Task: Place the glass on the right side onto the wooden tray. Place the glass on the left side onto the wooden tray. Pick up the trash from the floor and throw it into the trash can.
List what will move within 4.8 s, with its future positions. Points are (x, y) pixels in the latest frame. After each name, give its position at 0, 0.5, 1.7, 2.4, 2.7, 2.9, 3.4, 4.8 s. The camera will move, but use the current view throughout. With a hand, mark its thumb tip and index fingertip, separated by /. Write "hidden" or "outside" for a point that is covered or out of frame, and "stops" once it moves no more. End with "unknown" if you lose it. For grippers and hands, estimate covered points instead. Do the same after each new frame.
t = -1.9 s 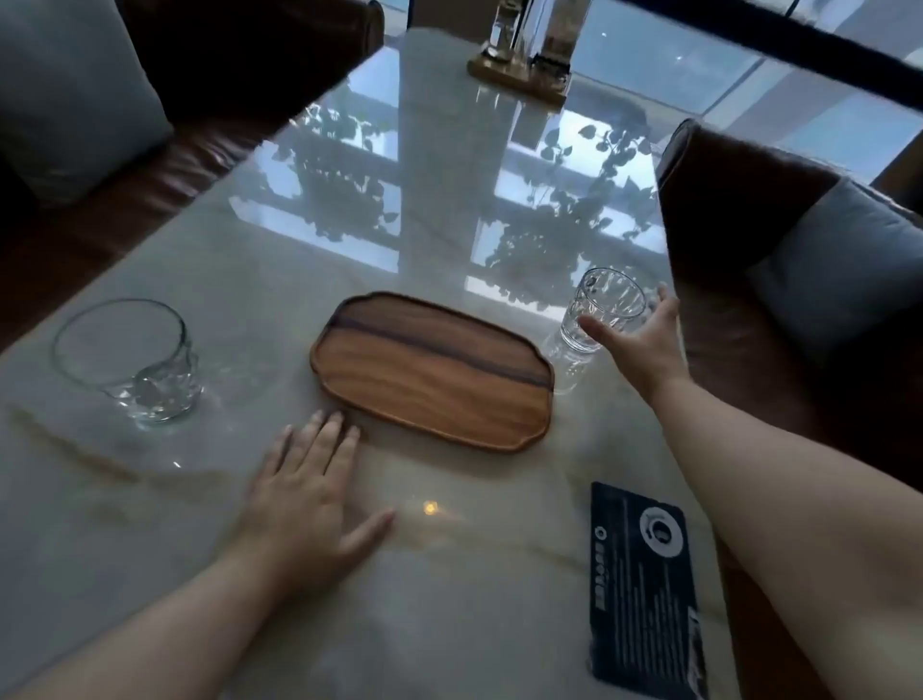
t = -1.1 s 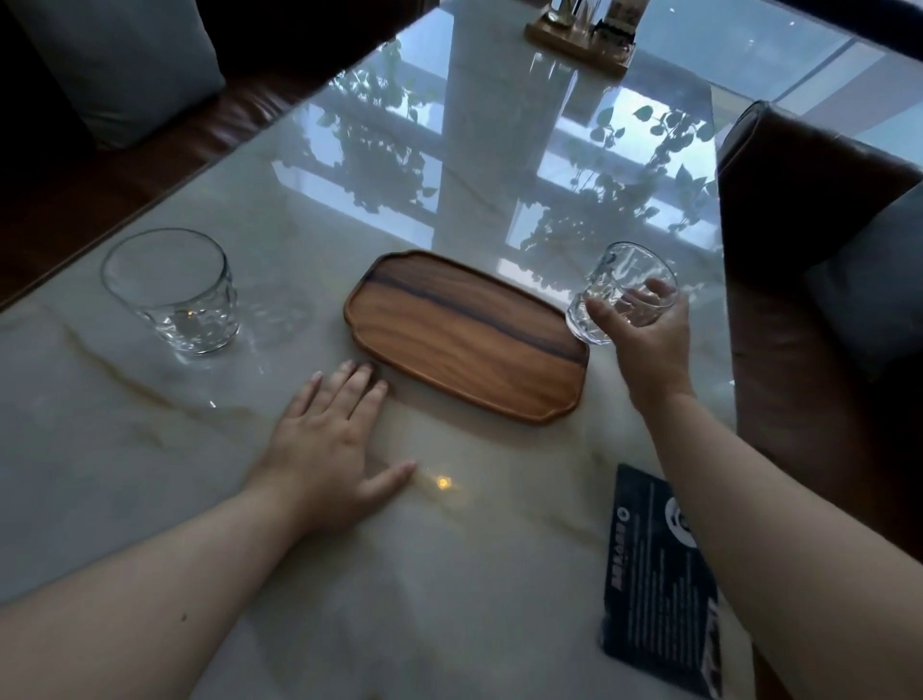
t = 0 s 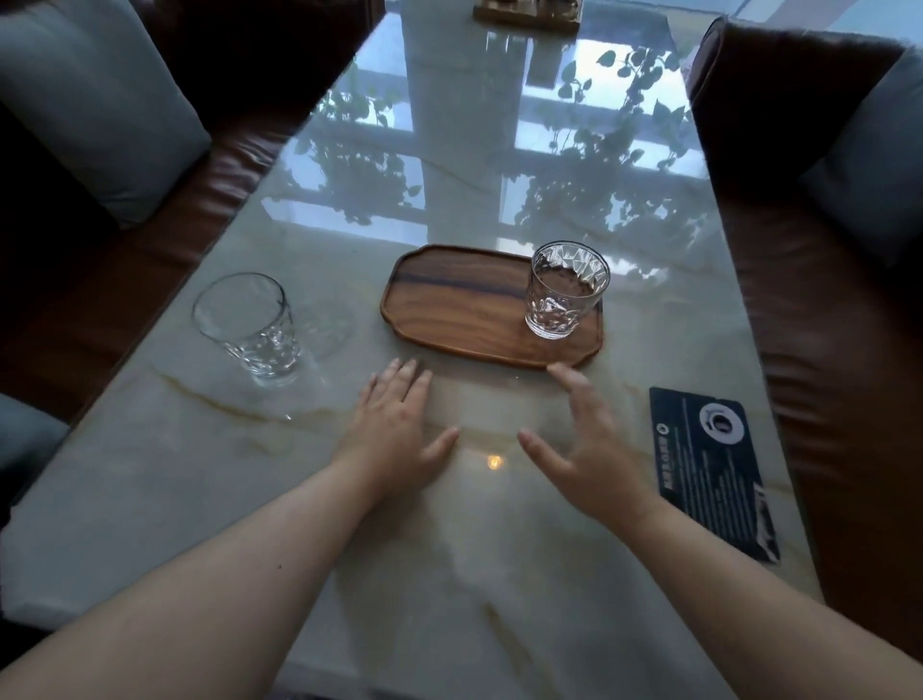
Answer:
clear drinking glass: (251, 326) (251, 326) (430, 266) (454, 265) stops
left hand: (458, 423)/(426, 362) (282, 420)/(214, 392) (453, 289)/(402, 235) (482, 289)/(432, 235) (471, 322)/(403, 249) (440, 398)/(396, 321) (309, 585)/(288, 436) outside
right hand: (520, 432)/(549, 367) (495, 457)/(512, 406) (495, 455)/(511, 403) (497, 453)/(511, 398) (497, 456)/(510, 403) (495, 457)/(511, 403) (472, 580)/(491, 466) outside

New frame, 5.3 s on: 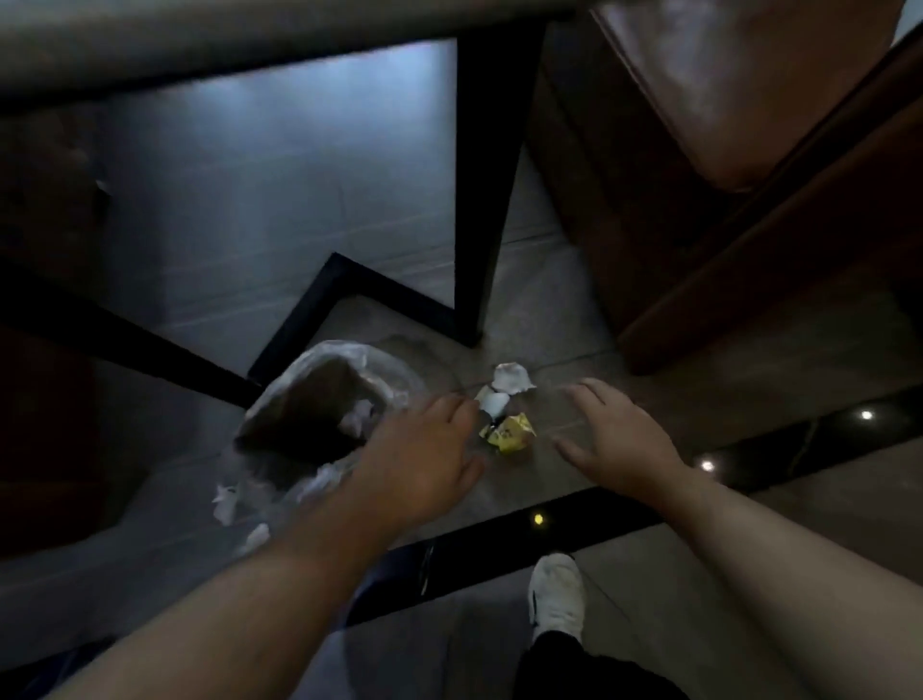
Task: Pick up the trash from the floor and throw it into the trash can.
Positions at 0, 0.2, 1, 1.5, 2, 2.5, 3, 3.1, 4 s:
crumpled yellow wrapper: (511, 433) (511, 433) (519, 423) (502, 393) (484, 363) (352, 393) (323, 446) (323, 446) hidden
bunch of white tissue scraps: (503, 388) (503, 388) (503, 388) (517, 376) (491, 400) (462, 377) (326, 414) (324, 424) hidden
left hand: (485, 456)/(472, 397) (516, 448)/(506, 412) (505, 437)/(508, 427) (495, 408)/(496, 395) (482, 387)/(475, 371) (356, 419)/(345, 400) (289, 453)/(282, 430) (263, 467)/(258, 441) (265, 533)/(258, 519)
right hand: (547, 432)/(556, 386) (539, 415)/(546, 384) (527, 398)/(533, 378) (528, 382)/(528, 379) (493, 416)/(494, 391) (460, 380)/(464, 382) (326, 415)/(329, 408) (319, 424)/(318, 402) (266, 539)/(262, 522)

